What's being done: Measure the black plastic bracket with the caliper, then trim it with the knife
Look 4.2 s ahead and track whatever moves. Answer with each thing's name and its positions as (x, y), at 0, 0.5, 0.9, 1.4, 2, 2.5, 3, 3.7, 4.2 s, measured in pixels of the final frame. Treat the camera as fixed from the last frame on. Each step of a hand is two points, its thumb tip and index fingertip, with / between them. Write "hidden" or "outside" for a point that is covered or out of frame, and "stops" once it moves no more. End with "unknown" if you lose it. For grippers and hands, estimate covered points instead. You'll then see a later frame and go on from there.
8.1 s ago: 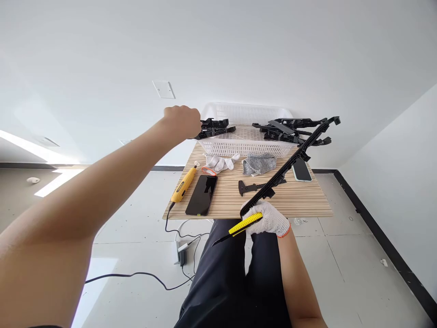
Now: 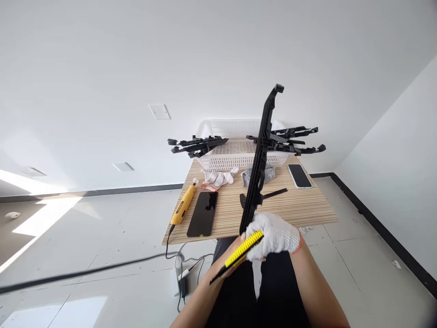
long black plastic bracket: (260, 159) (261, 162) (251, 160) (243, 151) (242, 151) (240, 153) (240, 155) (240, 157) (239, 159)
yellow and black utility knife: (238, 254) (236, 213) (258, 202) (280, 198) (268, 215) (271, 210) (270, 212) (270, 217) (275, 209)
left hand: (247, 233)/(267, 239) (246, 202)/(253, 210) (234, 202)/(243, 203) (235, 189)/(245, 187) (235, 198)/(240, 190) (231, 198)/(239, 192) stops
right hand: (249, 260)/(247, 248) (243, 217)/(242, 213) (258, 208)/(259, 201) (279, 208)/(280, 202) (270, 218)/(272, 210) (272, 217)/(274, 209) (271, 218)/(271, 209) (271, 221)/(272, 211) (275, 219)/(276, 209)

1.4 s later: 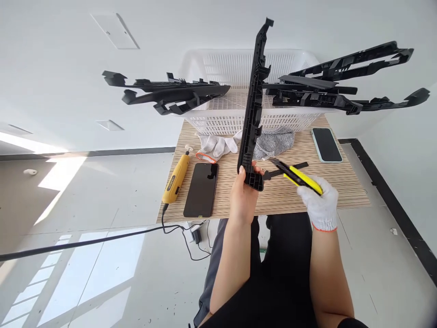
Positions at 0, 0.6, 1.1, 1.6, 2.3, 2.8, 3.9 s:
long black plastic bracket: (254, 105) (250, 104) (247, 109) (247, 112) (247, 116) (245, 119) (248, 125)
yellow and black utility knife: (298, 177) (280, 195) (285, 190) (284, 192) (283, 199) (290, 189) (291, 196)
left hand: (240, 165)/(253, 162) (240, 174)/(246, 165) (235, 175)/(245, 167) (231, 174)/(247, 167) (237, 174)/(247, 166) (232, 174)/(244, 167) (243, 174)/(254, 173)
right hand: (296, 189)/(298, 181) (284, 201)/(286, 189) (285, 199)/(288, 188) (284, 201)/(285, 189) (285, 204)/(286, 191) (290, 202)/(291, 188) (291, 204)/(292, 190)

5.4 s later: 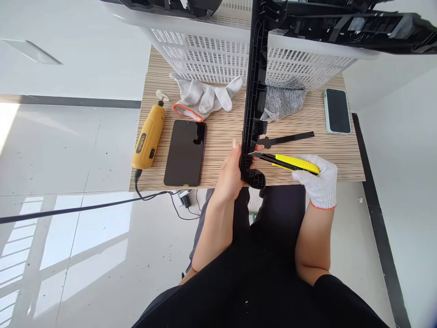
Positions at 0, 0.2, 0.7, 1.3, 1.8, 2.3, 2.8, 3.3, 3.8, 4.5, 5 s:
long black plastic bracket: (257, 73) (267, 76) (258, 77) (257, 76) (257, 76) (257, 76) (258, 77) (258, 77) (257, 79) stops
yellow and black utility knife: (288, 163) (288, 162) (286, 155) (283, 154) (284, 157) (281, 159) (284, 155) (280, 160) (287, 153) (284, 154) (280, 161)
left hand: (233, 135)/(256, 143) (224, 135)/(259, 143) (241, 140)/(256, 139) (244, 139)/(259, 143) stops

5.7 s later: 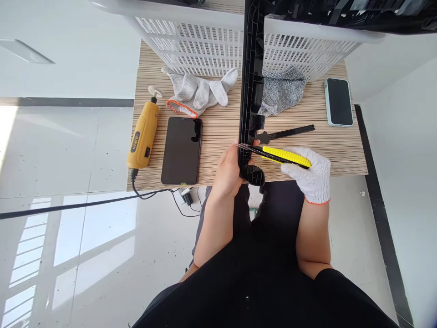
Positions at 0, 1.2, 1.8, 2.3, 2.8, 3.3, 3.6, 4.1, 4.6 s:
long black plastic bracket: (253, 71) (249, 76) (232, 91) (219, 91) (225, 88) (228, 84) (248, 79) (265, 80) (267, 79)
yellow and black utility knife: (277, 156) (299, 143) (294, 147) (281, 156) (280, 153) (283, 150) (290, 142) (290, 146) (288, 155)
left hand: (242, 137)/(257, 141) (245, 133)/(260, 136) (240, 131)/(257, 137) (218, 127)/(249, 129) (226, 127)/(251, 128) (246, 135)/(253, 128) (261, 145)/(266, 140) (228, 132)/(265, 143) (220, 131)/(263, 136)
right hand: (281, 162)/(285, 150) (299, 154)/(297, 147) (295, 157)/(294, 147) (281, 165)/(285, 152) (281, 162)/(285, 150) (285, 159)/(288, 148) (291, 153)/(292, 143) (290, 157)/(292, 146) (290, 162)/(293, 150)

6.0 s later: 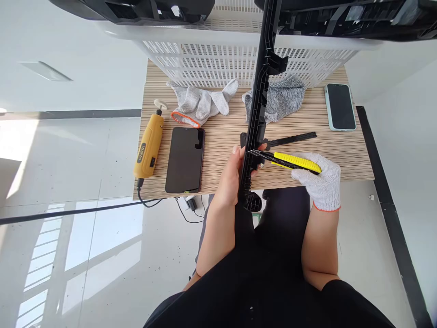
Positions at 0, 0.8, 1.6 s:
yellow and black utility knife: (288, 160) (288, 159) (297, 155)
right hand: (288, 170)/(293, 156) (287, 168)/(295, 155) (296, 167)/(302, 155)

